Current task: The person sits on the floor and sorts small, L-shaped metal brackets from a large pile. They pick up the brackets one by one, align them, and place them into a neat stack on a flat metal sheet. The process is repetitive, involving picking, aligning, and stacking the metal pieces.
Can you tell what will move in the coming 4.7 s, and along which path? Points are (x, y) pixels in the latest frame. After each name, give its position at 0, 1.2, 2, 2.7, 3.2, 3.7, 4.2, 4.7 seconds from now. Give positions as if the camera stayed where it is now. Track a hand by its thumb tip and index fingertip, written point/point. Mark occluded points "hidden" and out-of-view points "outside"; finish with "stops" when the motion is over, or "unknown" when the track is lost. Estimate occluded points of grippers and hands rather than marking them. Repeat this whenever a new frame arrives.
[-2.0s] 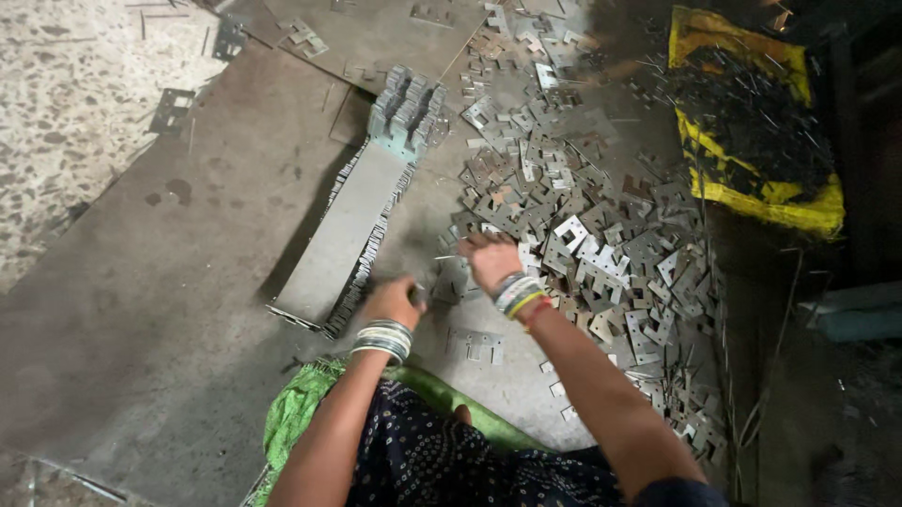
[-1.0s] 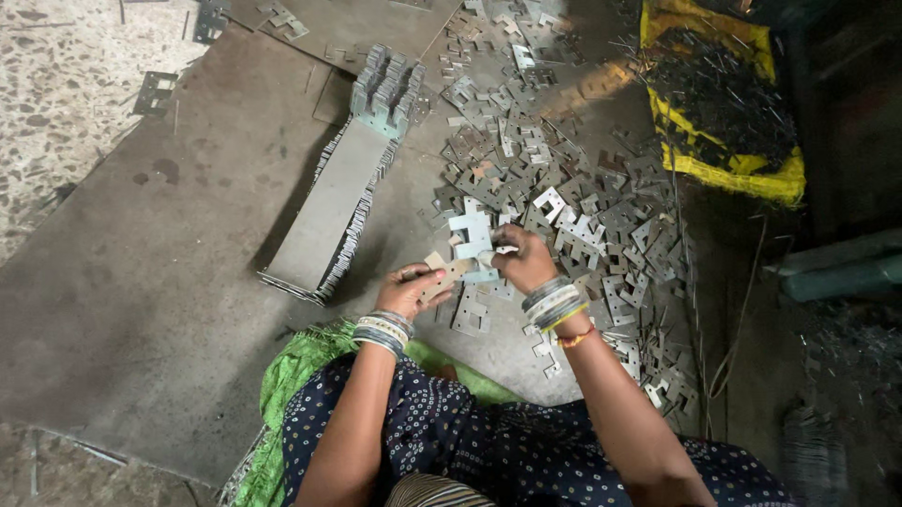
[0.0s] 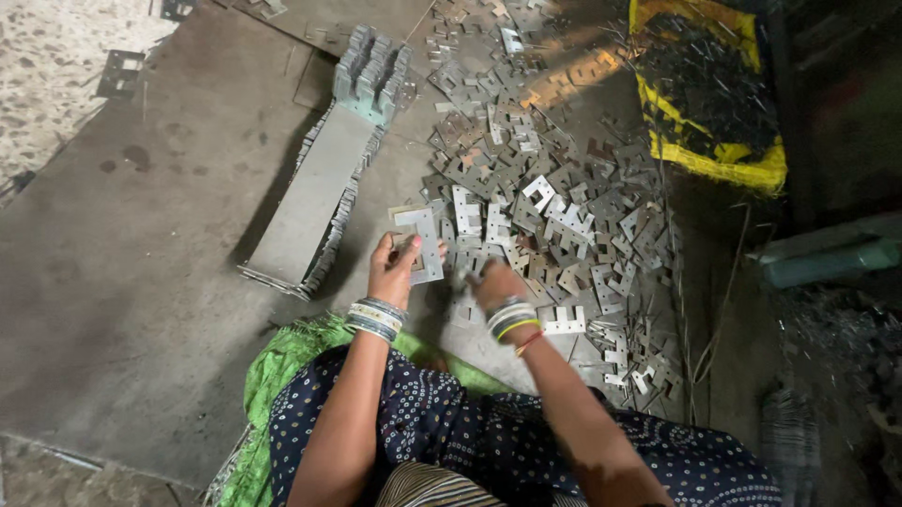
bunch of E-shaped metal plates: (419, 244) (417, 268) (411, 263) (414, 271) (430, 263) (431, 257) (458, 285) (464, 281)
left hand: (418, 242)/(418, 235) (406, 232)/(408, 238) (396, 229)/(401, 236) (390, 221)/(410, 238) (414, 234)/(422, 229) (406, 234)/(426, 230) (434, 242)/(465, 255) (440, 237)/(475, 255)
right hand: (466, 276)/(486, 271) (482, 267)/(477, 246) (469, 262)/(464, 261) (473, 270)/(474, 254) (466, 331)/(464, 298) (465, 343)/(470, 300) (510, 299)/(520, 288) (578, 248)/(574, 231)

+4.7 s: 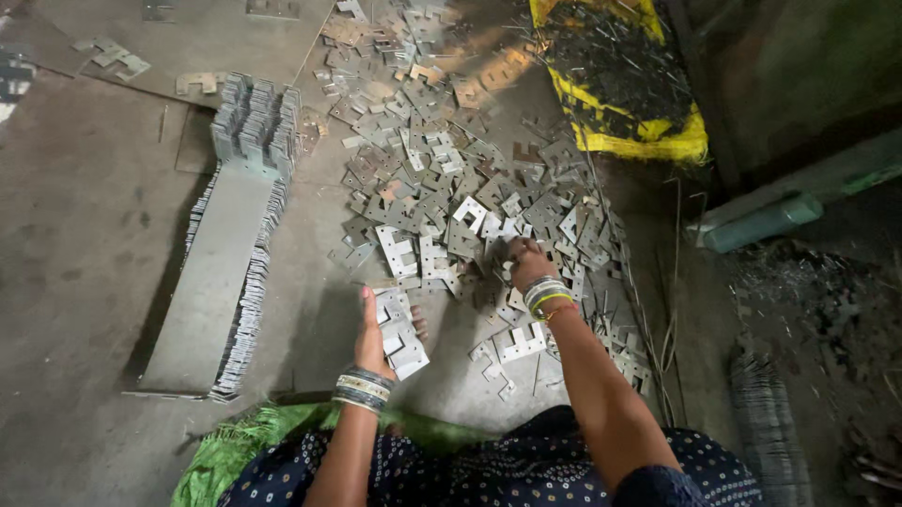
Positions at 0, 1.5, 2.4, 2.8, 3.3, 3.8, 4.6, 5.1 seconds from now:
bunch of E-shaped metal plates: (399, 332) (404, 337) (412, 336) (406, 332) (402, 336) (404, 339) (422, 338) (418, 333)
tan E-shaped metal plate: hidden hidden (462, 276) (446, 290) (409, 346) (408, 348) hidden hidden
gray E-shaped metal plate: hidden hidden hidden hidden (485, 266) (494, 287) (417, 330) hidden
left hand: (362, 292)/(407, 300) (389, 292)/(405, 301) (378, 294)/(425, 308) (359, 293)/(412, 294) (354, 295)/(406, 303) (372, 290)/(407, 303) (380, 290)/(400, 299) (383, 292)/(403, 294)
right hand: (517, 263)/(510, 245) (493, 299)/(487, 280) (479, 292)/(485, 266) (469, 314)/(468, 301) (501, 270)/(496, 250) (496, 294)/(495, 268) (428, 332)/(434, 319) (505, 311)/(492, 294)

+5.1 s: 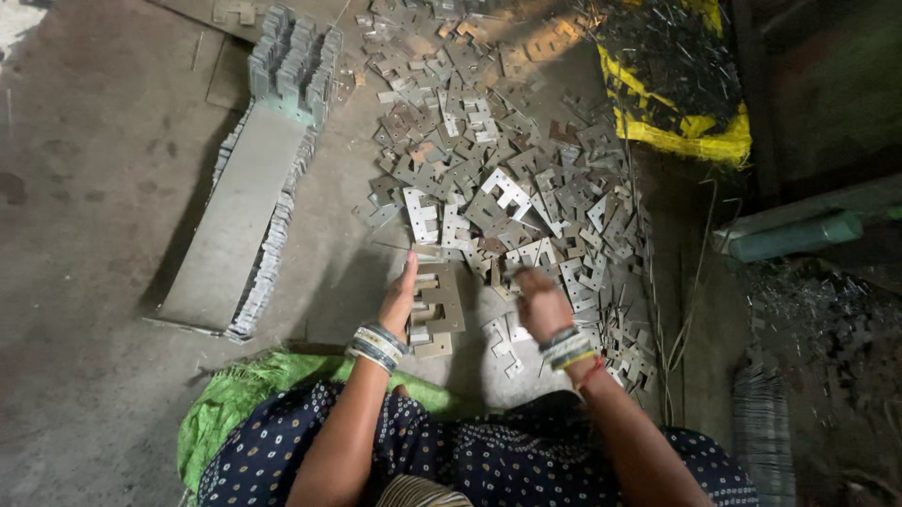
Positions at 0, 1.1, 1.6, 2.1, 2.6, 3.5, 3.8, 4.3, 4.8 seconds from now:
beige E-shaped metal plate: hidden (545, 265) (538, 272) (540, 264) (528, 291) hidden hidden hidden hidden
shiny E-shaped metal plate: hidden hidden hidden hidden hidden hidden hidden (480, 248) (457, 272)
left hand: (408, 258)/(424, 264) (428, 263)/(441, 277) (428, 266)/(434, 273) (415, 256)/(443, 278) (411, 252)/(432, 269) (407, 252)/(428, 269) (408, 256)/(422, 261) (414, 257)/(420, 268) (406, 253)/(410, 256)
right hand: (526, 294)/(514, 276) (515, 307)/(512, 276) (530, 322)/(528, 315) (524, 278)/(540, 265) (549, 290)/(548, 282) (479, 230)/(498, 209) (476, 252)/(486, 225) (467, 267)/(493, 259) (499, 271)/(488, 252)

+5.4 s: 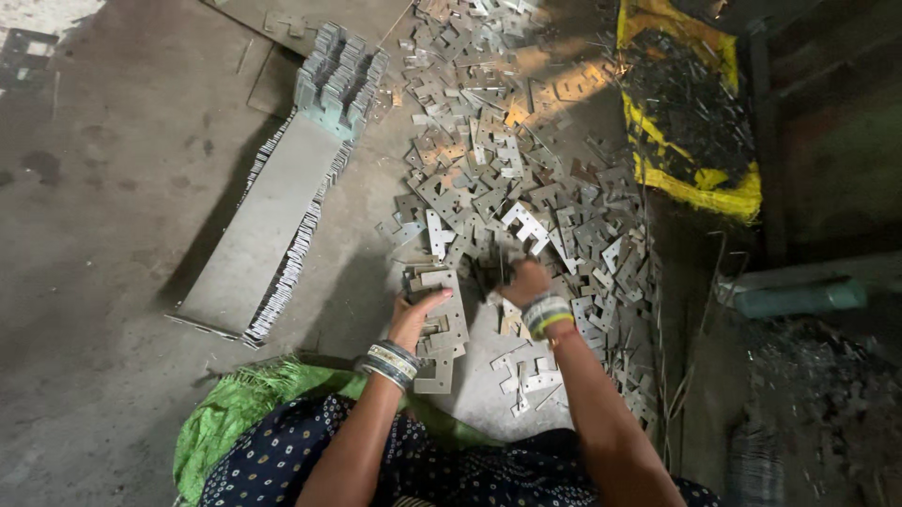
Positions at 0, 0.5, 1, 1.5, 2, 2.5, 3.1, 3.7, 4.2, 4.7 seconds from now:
gray E-shaped metal plate: (505, 270) (503, 305) (443, 324) hidden hidden hidden hidden hidden hidden hidden
silver E-shaped metal plate: hidden hidden hidden hidden hidden hidden (504, 315) (491, 304) (467, 289) (457, 295)
left hand: (445, 294)/(441, 286) (448, 289)/(447, 289) (448, 284)/(451, 288) (433, 277)/(435, 282) (434, 281)/(436, 286) (413, 268)/(436, 282) (434, 283)/(438, 280) (435, 282)/(440, 279) (425, 270)/(427, 269) (419, 271)/(436, 271)
right hand: (493, 286)/(508, 271) (517, 325)/(513, 313) (480, 288)/(493, 251) (499, 357)/(495, 327) (502, 319)/(505, 318) (498, 308)/(505, 302) (494, 324)/(527, 314) (519, 313)/(515, 297) (497, 302)/(498, 288) (484, 302)/(480, 288)

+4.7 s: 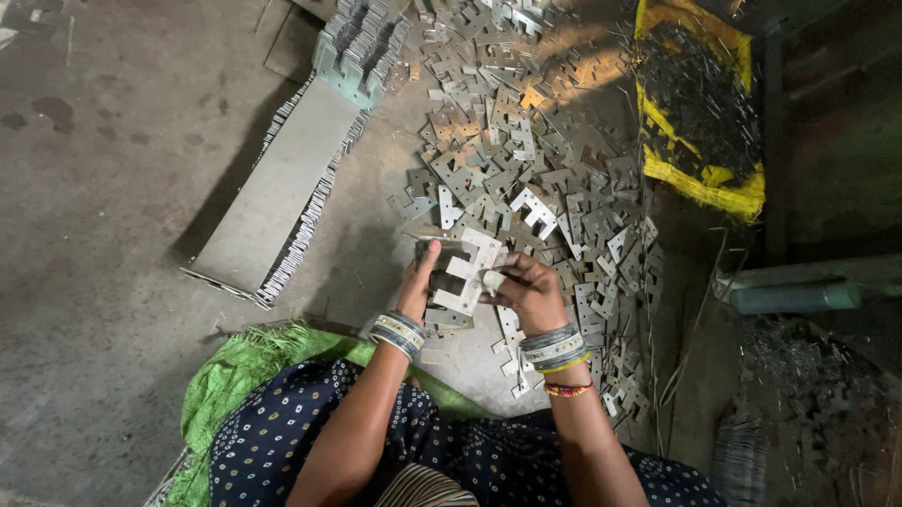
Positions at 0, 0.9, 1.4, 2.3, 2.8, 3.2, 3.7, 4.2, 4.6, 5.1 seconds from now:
silver E-shaped metal plate: (469, 272) (447, 290) hidden hidden hidden hidden hidden hidden hidden hidden
gray E-shaped metal plate: hidden hidden hidden hidden hidden hidden (514, 264) (514, 265) (497, 242) hidden
left hand: (433, 245)/(448, 248) (427, 241)/(453, 257) (445, 254)/(449, 257) (444, 259)/(444, 253) (446, 258)/(450, 253) (449, 262)/(447, 254) (448, 261)/(455, 260) (453, 262)/(453, 258) (449, 260)/(446, 254) (439, 249)/(436, 252)
right hand: (496, 280)/(493, 266) (504, 321)/(512, 297) (532, 309)/(528, 291) (498, 306)/(500, 286) (526, 314)/(523, 292) (532, 303)/(525, 297) (525, 251)/(523, 231) (535, 271)/(538, 255) (501, 257)/(512, 245) (509, 278)/(501, 263)

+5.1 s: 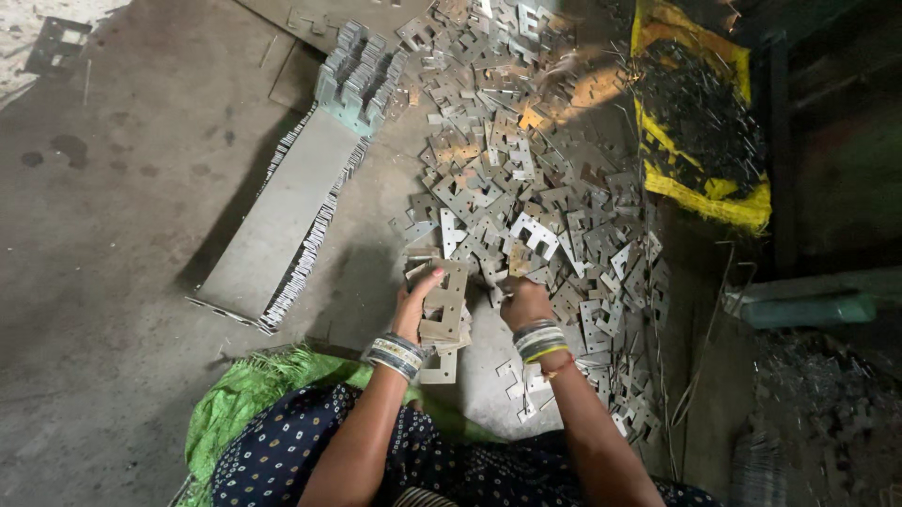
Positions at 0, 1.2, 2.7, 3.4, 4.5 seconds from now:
bunch of E-shaped metal plates: (443, 306) (442, 309) (439, 303) (424, 293) (437, 334)
rusty E-shaped metal plate: hidden hidden (481, 284) (427, 291) hidden
left hand: (436, 269)/(434, 273) (435, 276)/(445, 276) (434, 272)/(438, 270) (409, 259)/(419, 257) (452, 349)/(429, 312)
right hand: (508, 296)/(499, 281) (511, 275)/(524, 263) (507, 299)/(497, 285) (462, 231)/(453, 215) (439, 361)/(464, 314)

